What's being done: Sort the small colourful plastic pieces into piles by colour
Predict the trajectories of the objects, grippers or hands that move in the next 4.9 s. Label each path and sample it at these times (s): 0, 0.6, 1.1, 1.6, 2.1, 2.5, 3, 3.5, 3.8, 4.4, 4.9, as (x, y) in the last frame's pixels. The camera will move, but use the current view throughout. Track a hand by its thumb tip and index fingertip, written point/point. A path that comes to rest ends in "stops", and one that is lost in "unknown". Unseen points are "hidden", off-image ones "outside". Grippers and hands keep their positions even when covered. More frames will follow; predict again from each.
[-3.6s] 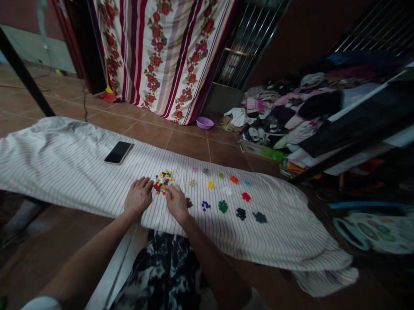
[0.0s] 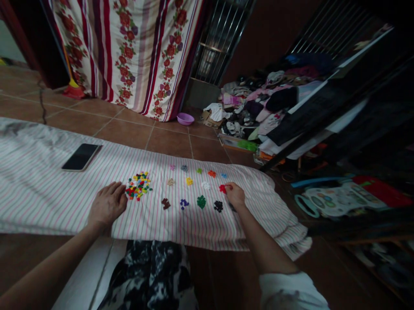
small dark green plastic piece: hidden hidden hidden hidden (151, 186) (151, 186) (165, 179) (204, 198) (203, 199) hidden hidden
right hand: (228, 187)/(224, 186) (228, 187)/(223, 186) (216, 180)/(211, 177) (169, 183)/(164, 184) (153, 189)/(150, 188) (153, 188)/(151, 188) (165, 181)/(163, 181) (206, 198)/(203, 197) (204, 201)/(200, 198) (208, 206)/(204, 193) (208, 205)/(204, 193)

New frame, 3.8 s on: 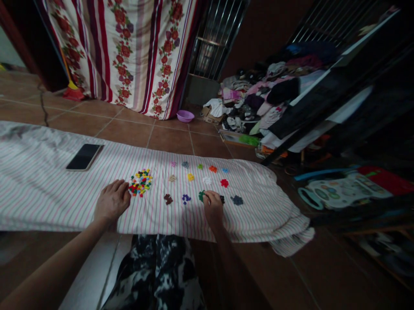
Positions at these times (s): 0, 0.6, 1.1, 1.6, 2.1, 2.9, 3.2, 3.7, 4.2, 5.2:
small lime green plastic piece: hidden hidden hidden hidden hidden hidden hidden (149, 184) (150, 186) (203, 166)
right hand: (206, 196)/(202, 194) (209, 201)/(205, 188) (209, 200)/(205, 188) (210, 200)/(207, 189) (194, 193)/(188, 186) (147, 189)/(146, 187) (149, 189)/(146, 188) (152, 190)/(147, 188) (152, 189)/(147, 187) (204, 168)/(200, 165)

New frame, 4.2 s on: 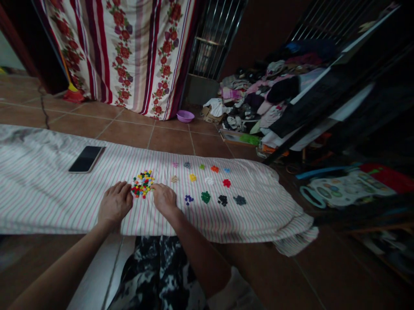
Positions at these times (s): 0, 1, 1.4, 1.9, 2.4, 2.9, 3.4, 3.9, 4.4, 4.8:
small lime green plastic piece: (153, 187) (205, 166) (206, 167) (206, 167) hidden hidden hidden hidden hidden hidden
small yellow plastic piece: hidden hidden hidden hidden hidden hidden hidden (153, 176) (158, 176) (171, 175)
right hand: (155, 190)/(150, 188) (207, 168)/(203, 165) (209, 170)/(204, 166) (209, 170)/(206, 166) (204, 166)/(201, 163) (167, 175)/(161, 174) (156, 179)/(150, 178) (156, 178)/(150, 178) (160, 178)/(156, 178) (173, 178)/(169, 177)

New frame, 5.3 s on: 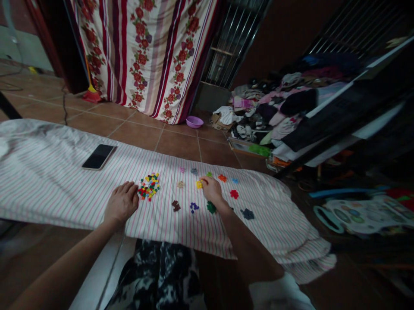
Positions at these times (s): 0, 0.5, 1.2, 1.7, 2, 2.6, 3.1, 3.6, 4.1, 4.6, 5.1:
small dark green plastic piece: hidden hidden hidden hidden (158, 186) (160, 187) (163, 186) (210, 195) (211, 201) hidden hidden
right hand: (204, 182)/(199, 180) (202, 183)/(197, 182) (202, 181)/(196, 179) (173, 185)/(167, 184) (161, 189)/(156, 188) (159, 190)/(156, 189) (166, 188)/(161, 187) (212, 196)/(208, 194) (213, 202)/(208, 198) (215, 205)/(207, 198) (216, 204)/(209, 195)

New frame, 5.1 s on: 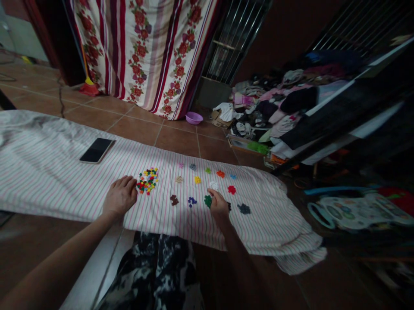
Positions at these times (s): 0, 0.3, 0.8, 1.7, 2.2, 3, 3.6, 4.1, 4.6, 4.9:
small red plastic piece: hidden hidden hidden hidden (149, 176) (171, 176) (216, 182) (236, 188) (235, 188) hidden
right hand: (213, 199)/(207, 190) (209, 192)/(203, 186) (184, 185)/(176, 182) (159, 178)/(152, 176) (152, 178)/(148, 177) (173, 178)/(170, 178) (218, 184)/(216, 180) (238, 190)/(235, 189) (238, 191)/(232, 189) (234, 187)/(229, 185)

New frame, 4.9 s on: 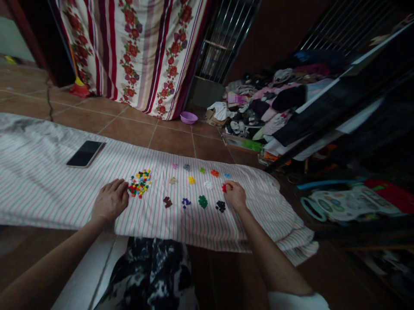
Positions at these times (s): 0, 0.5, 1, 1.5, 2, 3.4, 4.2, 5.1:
small brown plastic piece: hidden hidden hidden hidden (137, 181) (179, 196) (171, 197) hidden
right hand: (228, 186)/(223, 184) (191, 177)/(185, 176) (148, 191)/(143, 191) (140, 187)/(135, 184) (138, 184)/(135, 184) (183, 198)/(180, 197) (176, 197)/(171, 198) (149, 179)/(148, 179)

